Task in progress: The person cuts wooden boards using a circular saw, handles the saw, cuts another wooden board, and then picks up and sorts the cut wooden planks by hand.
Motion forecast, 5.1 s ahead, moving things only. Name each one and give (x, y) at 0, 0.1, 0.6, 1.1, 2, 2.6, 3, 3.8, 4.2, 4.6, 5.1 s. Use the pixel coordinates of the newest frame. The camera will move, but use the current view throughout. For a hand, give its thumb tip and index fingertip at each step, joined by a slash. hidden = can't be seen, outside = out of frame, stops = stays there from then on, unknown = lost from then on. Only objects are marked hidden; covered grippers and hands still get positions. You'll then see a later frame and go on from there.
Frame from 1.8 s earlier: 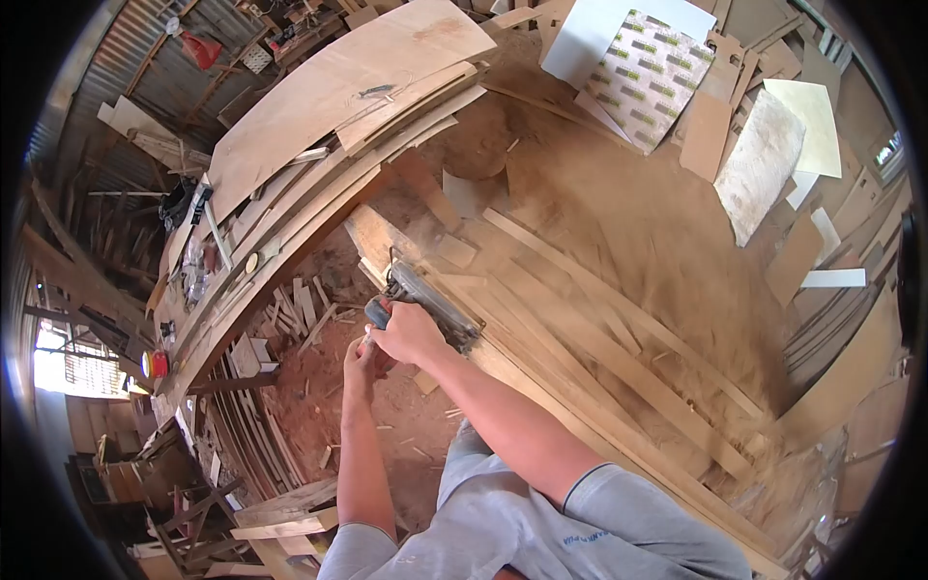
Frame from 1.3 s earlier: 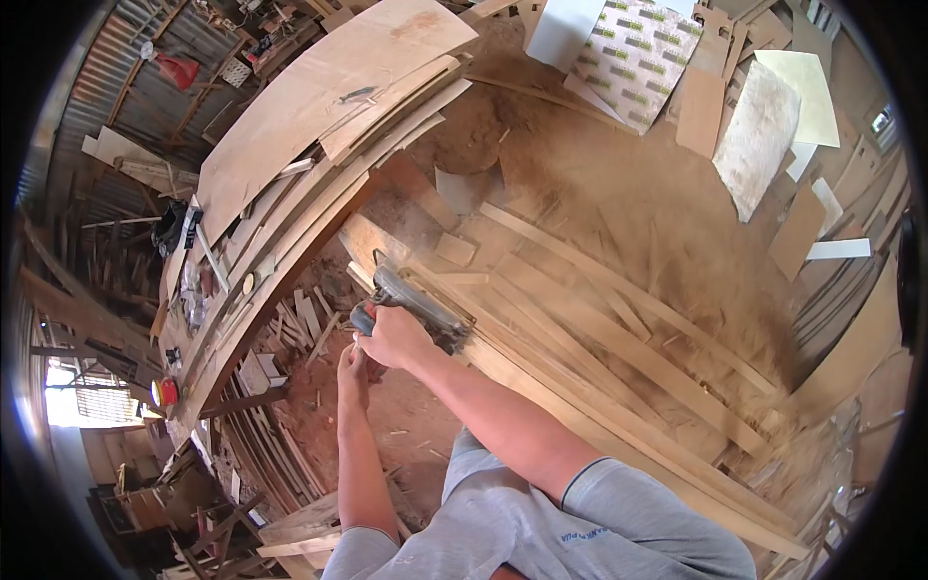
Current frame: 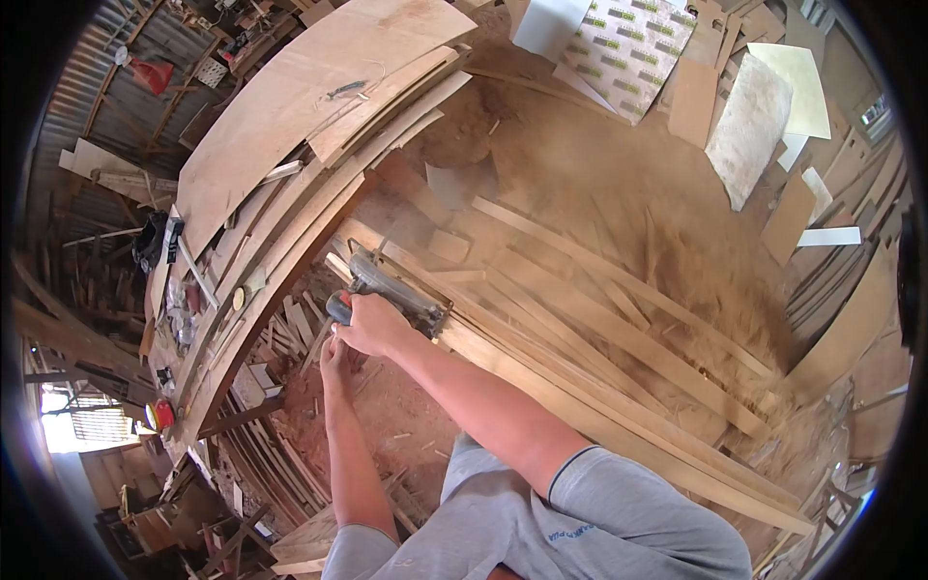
red and silver circular saw: (380, 299) (376, 295) (368, 312) (565, 390) (641, 472) (646, 494) (650, 508) (658, 517) stops
left hand: (338, 331)/(351, 337) (335, 326)/(346, 331) (343, 355)/(331, 341) (559, 323)/(542, 359) (600, 473)/(606, 439) (602, 479)/(609, 442) (674, 544)/(701, 530) (689, 539)/(716, 506) (687, 541)/(713, 514) stops
right hand: (338, 328)/(355, 308) (331, 322)/(351, 304) (359, 363)/(368, 330) (538, 448)/(557, 411) (597, 512)/(601, 498) (665, 528)/(657, 528) (663, 521)/(668, 511) (647, 534)/(721, 494) (649, 522)/(712, 497) (655, 531)/(685, 524) (661, 533)/(677, 531)

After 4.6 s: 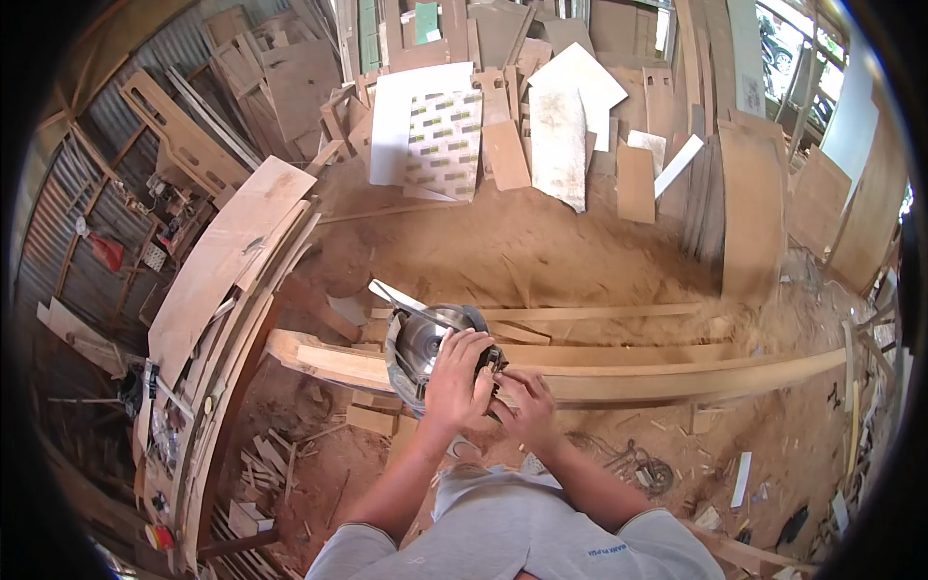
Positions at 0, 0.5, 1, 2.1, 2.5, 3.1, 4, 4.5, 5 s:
red and silver circular saw: (435, 355) (436, 356) (431, 354) (442, 362) (552, 377) (795, 449) (864, 339) (867, 341) (857, 355)
left hand: (487, 373)/(489, 340) (484, 372)/(489, 343) (482, 377)/(489, 344) (402, 338)/(396, 333) (529, 356)/(523, 363) (790, 403)/(784, 392) (842, 326)/(829, 326) (849, 357)/(844, 361) (838, 377)/(835, 377)
right hand: (490, 402)/(500, 375) (495, 400)/(499, 385) (501, 377)/(484, 395) (428, 409)/(424, 388) (514, 428)/(518, 406) (775, 485)/(785, 470) (877, 351)/(874, 343) (887, 343)/(879, 338) (878, 359)/(870, 353)

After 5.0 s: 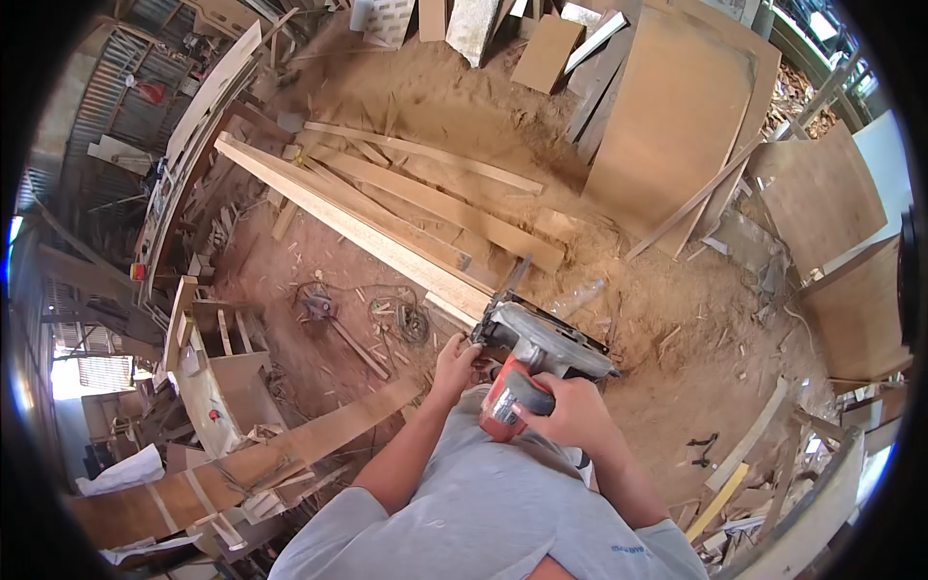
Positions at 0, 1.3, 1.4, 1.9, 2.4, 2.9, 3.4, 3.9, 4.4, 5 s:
red and silver circular saw: (531, 360) (504, 340) (503, 336) (488, 326) (467, 316) (441, 300) (419, 288) (407, 279) (389, 266) (356, 248)
left hand: (476, 346)/(478, 344) (451, 324)/(453, 320) (443, 322)/(447, 318) (436, 315)/(443, 315) (417, 321)/(424, 323) (387, 337)/(399, 339) (390, 339)/(379, 331) (350, 314)/(363, 319) (343, 297)/(359, 301) (324, 275)/(339, 282)
right hand: (519, 412)/(536, 384) (490, 390)/(496, 374) (490, 390)/(495, 376) (484, 379)/(477, 366) (444, 358)/(440, 347) (419, 339)/(416, 329) (393, 322)/(394, 313) (380, 307)/(381, 300) (345, 292)/(355, 280) (321, 277)/(333, 267)

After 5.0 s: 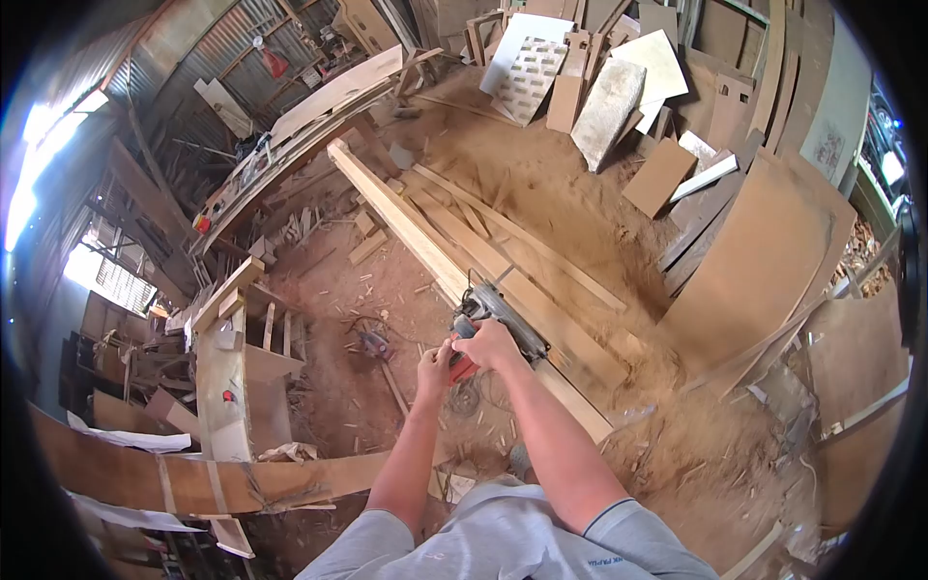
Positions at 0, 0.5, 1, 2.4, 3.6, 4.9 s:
red and silver circular saw: (490, 328) (471, 313) (453, 303) (419, 261) (393, 234) (368, 199)
left hand: (445, 338)/(452, 349) (437, 322)/(437, 336) (427, 310)/(423, 324) (397, 271)/(396, 287) (377, 245)/(377, 259) (354, 210)/(355, 226)
right hand: (456, 345)/(465, 338) (441, 325)/(452, 321) (425, 309)/(436, 312) (395, 263)/(404, 265) (371, 233)/(379, 235) (349, 201)/(358, 204)

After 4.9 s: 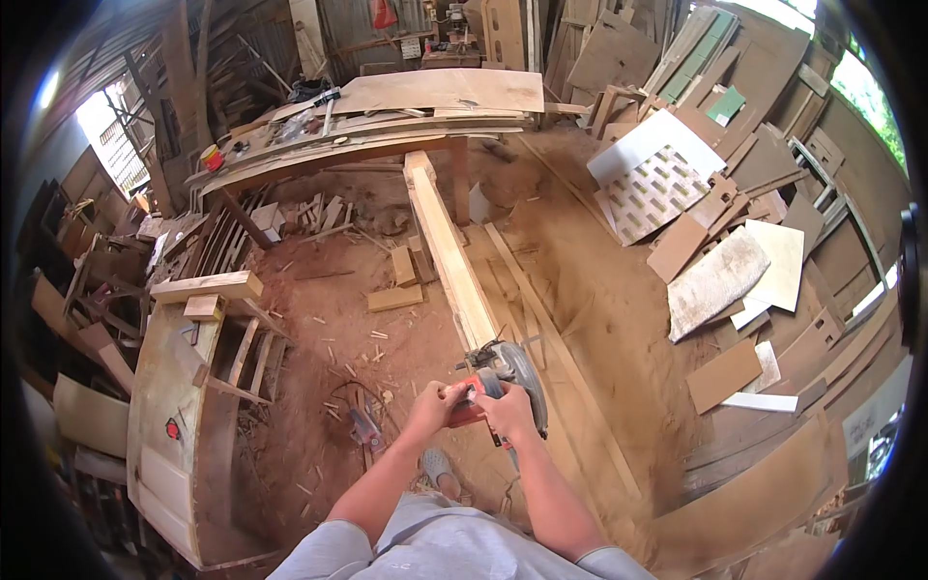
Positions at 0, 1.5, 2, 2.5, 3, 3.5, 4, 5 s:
red and silver circular saw: (496, 386) (458, 298) (452, 274) (445, 252) (439, 230) (435, 215) (430, 203) (420, 172)
left hand: (462, 385)/(447, 394) (435, 296)/(422, 310) (430, 274)/(419, 291) (422, 254)/(412, 269) (415, 232)/(405, 246) (408, 218)/(400, 231) (403, 205)/(398, 219) (394, 175)/(392, 186)
right hand: (473, 392)/(481, 394) (440, 294)/(445, 301) (433, 269)/(439, 276) (424, 241)/(429, 249) (419, 224)/(425, 231) (413, 205)/(421, 213) (410, 189)/(415, 197) (401, 159)/(405, 166)

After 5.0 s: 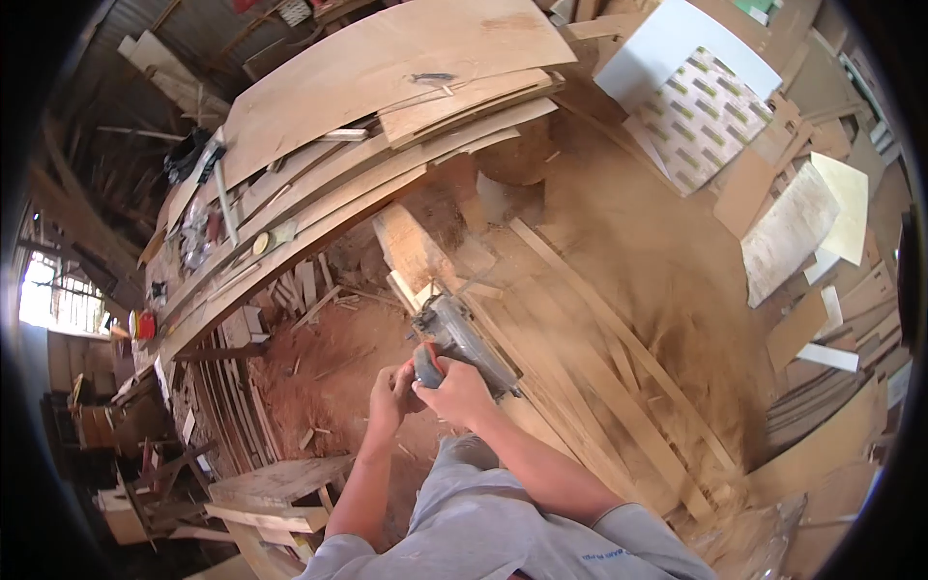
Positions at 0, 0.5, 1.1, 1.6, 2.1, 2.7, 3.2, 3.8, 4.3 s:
red and silver circular saw: (452, 348) (430, 312) (407, 283) (436, 301) (594, 392) (615, 433) (626, 453) (613, 454) (595, 439)
long pale wooden plank: (534, 428) (534, 428) (534, 428) (534, 428) (534, 428) (534, 428) (534, 428) (504, 407) (506, 399)
left hand: (404, 368)/(411, 375) (380, 329)/(388, 338) (353, 303)/(364, 312) (374, 305)/(379, 304) (458, 319)/(456, 297) (467, 323)/(479, 308) (478, 328)/(485, 324) (445, 292)/(427, 291) (436, 281)/(438, 283)
right hand: (418, 385)/(428, 377) (391, 343)/(408, 338) (365, 305)/(383, 304) (437, 362)/(446, 331) (573, 442)/(582, 434) (594, 476)/(600, 470) (606, 493)/(614, 485) (588, 496)/(601, 482) (573, 480)/(583, 473)

